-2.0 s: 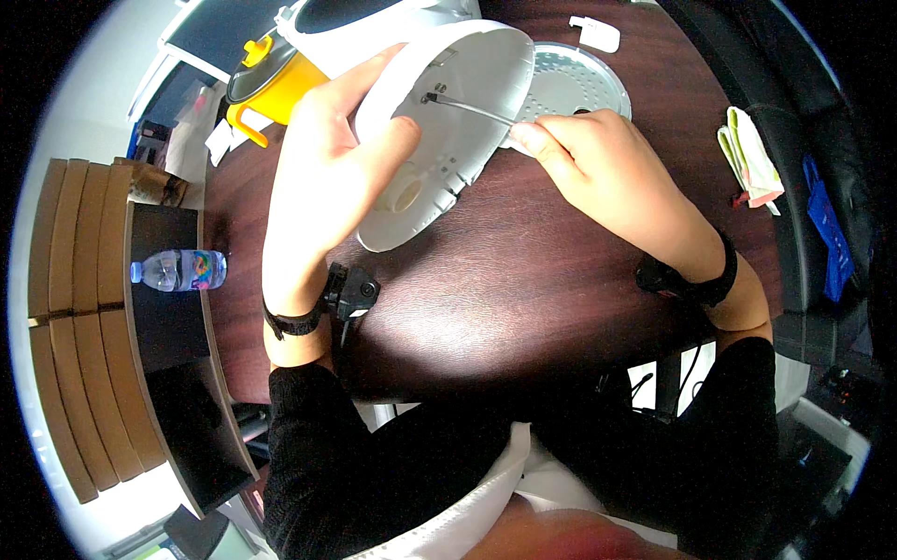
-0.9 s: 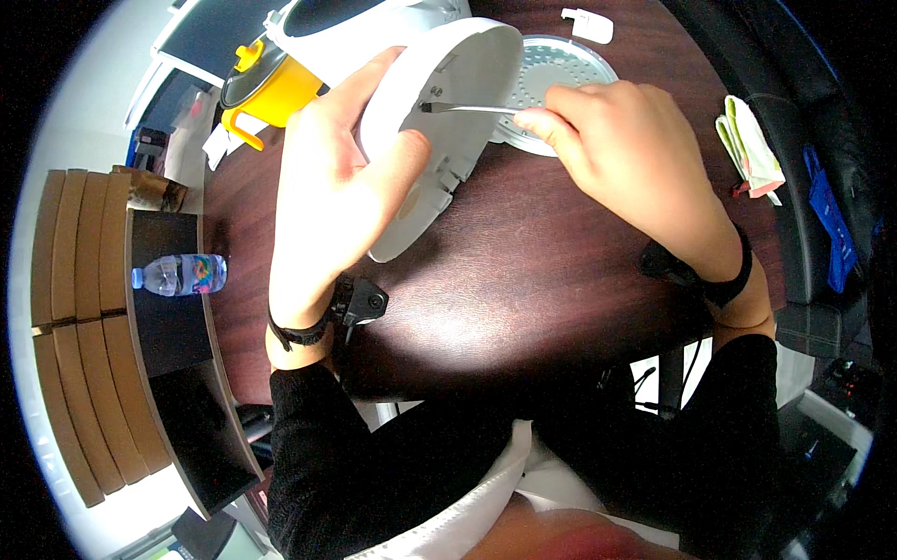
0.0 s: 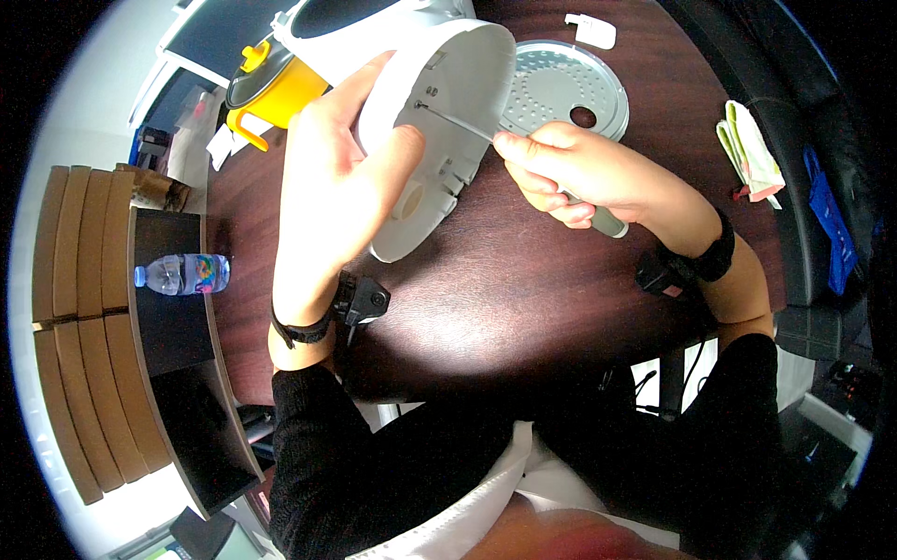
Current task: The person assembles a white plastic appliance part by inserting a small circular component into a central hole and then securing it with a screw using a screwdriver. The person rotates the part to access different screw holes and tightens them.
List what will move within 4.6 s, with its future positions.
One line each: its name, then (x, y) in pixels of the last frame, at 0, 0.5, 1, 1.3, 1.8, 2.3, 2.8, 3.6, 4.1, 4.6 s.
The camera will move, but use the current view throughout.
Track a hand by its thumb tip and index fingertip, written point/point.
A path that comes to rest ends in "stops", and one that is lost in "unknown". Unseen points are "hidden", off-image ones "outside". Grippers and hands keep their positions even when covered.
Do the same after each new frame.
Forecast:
white plastic rice cooker lid: (436, 134) (441, 135) (448, 135) (438, 132) (483, 70) (533, 79) (538, 17) (461, 74) (355, 145) (388, 165)
gray-handled screwdriver: (516, 151) (516, 123) (523, 126) (526, 127) (676, 47) (669, 2) (776, 66) (639, 79) (584, 107) (492, 180)
left hand: (410, 131)/(408, 60) (404, 129)/(411, 61) (410, 125)/(425, 63) (398, 144)/(402, 60) (418, 166)/(355, 35) (547, 207)/(596, 182) (530, 149)/(583, 169) (383, 179)/(385, 30) (298, 72)/(346, 60) (378, 82)/(397, 83)
right hand: (497, 139)/(558, 188) (515, 132)/(553, 148) (518, 134)/(556, 155) (524, 132)/(558, 153) (702, 1)/(610, 48) (657, 3)/(605, 2) (725, 97)/outside (620, 10)/(590, 81) (568, 82)/(561, 112) (478, 156)/(478, 194)

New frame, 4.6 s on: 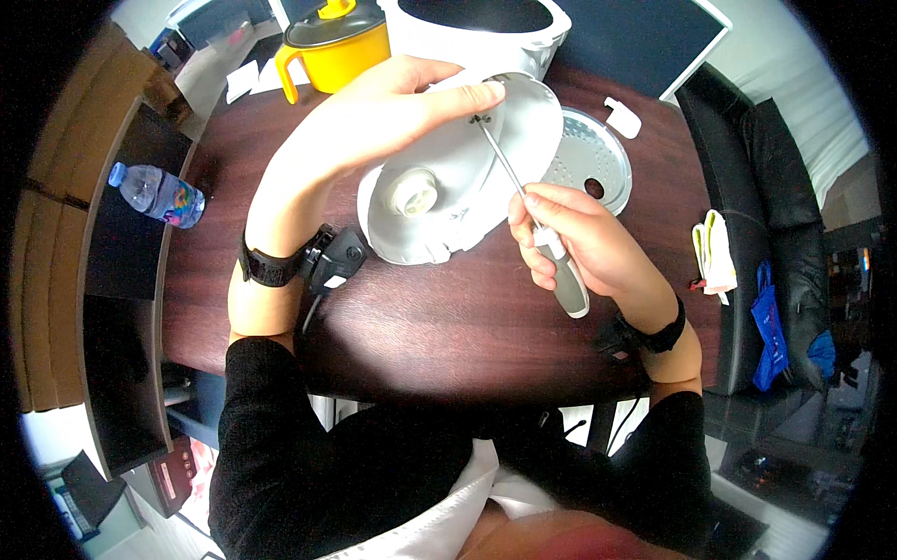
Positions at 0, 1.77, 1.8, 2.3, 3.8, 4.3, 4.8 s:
white plastic rice cooker lid: (457, 168) (507, 160) (506, 150) (510, 125) (505, 149) (502, 150) (497, 160)
gray-handled screwdriver: (533, 216) (638, 144) (642, 144) (620, 143) (564, 191) stops
left hand: (499, 98)/(491, 103) (447, 103)/(495, 63) (445, 106)/(491, 71) (473, 122)/(511, 56) (454, 123)/(499, 73) (454, 133)/(516, 74) (458, 115)/(504, 77)
right hand: (529, 192)/(516, 223) (606, 128)/(601, 117) (611, 124)/(605, 114) (619, 140)/(608, 156) (553, 173)/(554, 209) (554, 178)/(561, 213) (551, 183)/(558, 214)

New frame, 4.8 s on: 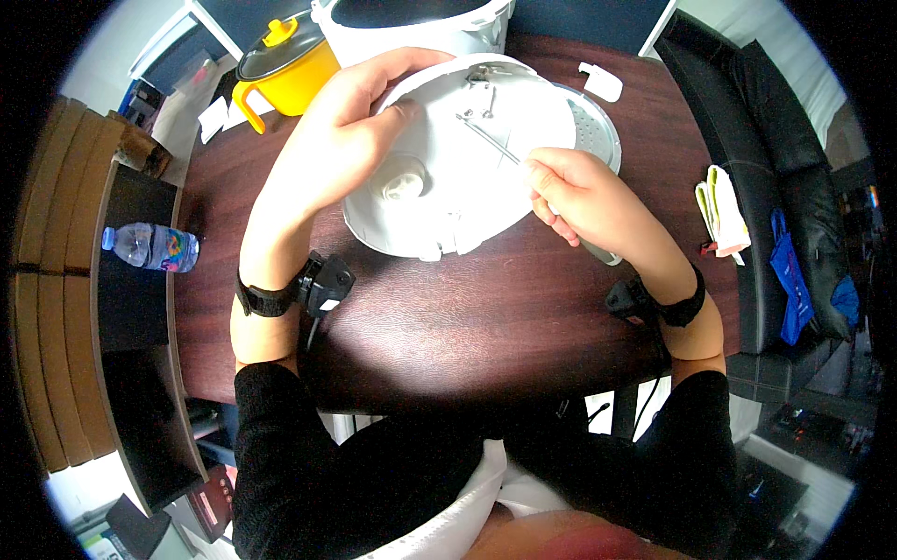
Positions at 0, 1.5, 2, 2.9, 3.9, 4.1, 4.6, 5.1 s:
white plastic rice cooker lid: (454, 157) (453, 135) (455, 138) (457, 142) (456, 140) (462, 142) stops
gray-handled screwdriver: (533, 174) (526, 168) (527, 179) (517, 191) (542, 148) (541, 149) (541, 146) (532, 190)
left hand: (403, 119)/(444, 66) (392, 117)/(443, 53) (420, 125)/(444, 63) (423, 125)/(441, 63) (418, 114)/(447, 57) (427, 117)/(452, 59) (474, 102)/(467, 59) (446, 115)/(449, 57)
right hand: (524, 168)/(537, 200) (522, 164)/(531, 198) (514, 157)/(525, 201) (503, 153)/(526, 204) (535, 152)/(553, 174) (535, 155)/(552, 173) (529, 149)/(547, 171) (511, 150)/(533, 202)

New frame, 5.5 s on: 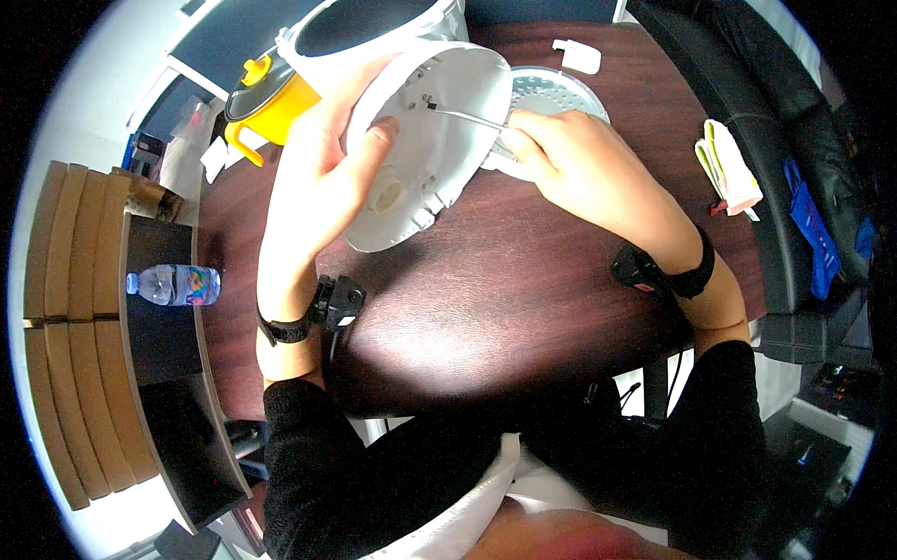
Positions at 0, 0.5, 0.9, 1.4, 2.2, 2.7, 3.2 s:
gray-handled screwdriver: (516, 134) (525, 130) (528, 128) (526, 159) (520, 128) (528, 119) (517, 163)
left hand: (384, 127)/(395, 65) (389, 130)/(402, 66) (397, 141)/(409, 68) (389, 141)/(407, 69) (381, 131)/(399, 64) (383, 136)/(407, 67) (387, 139)/(409, 69)
right hand: (510, 137)/(526, 148) (520, 137)/(539, 144) (526, 137)/(543, 140) (508, 137)/(505, 177) (514, 132)/(524, 140) (520, 124)/(538, 126) (504, 144)/(507, 184)

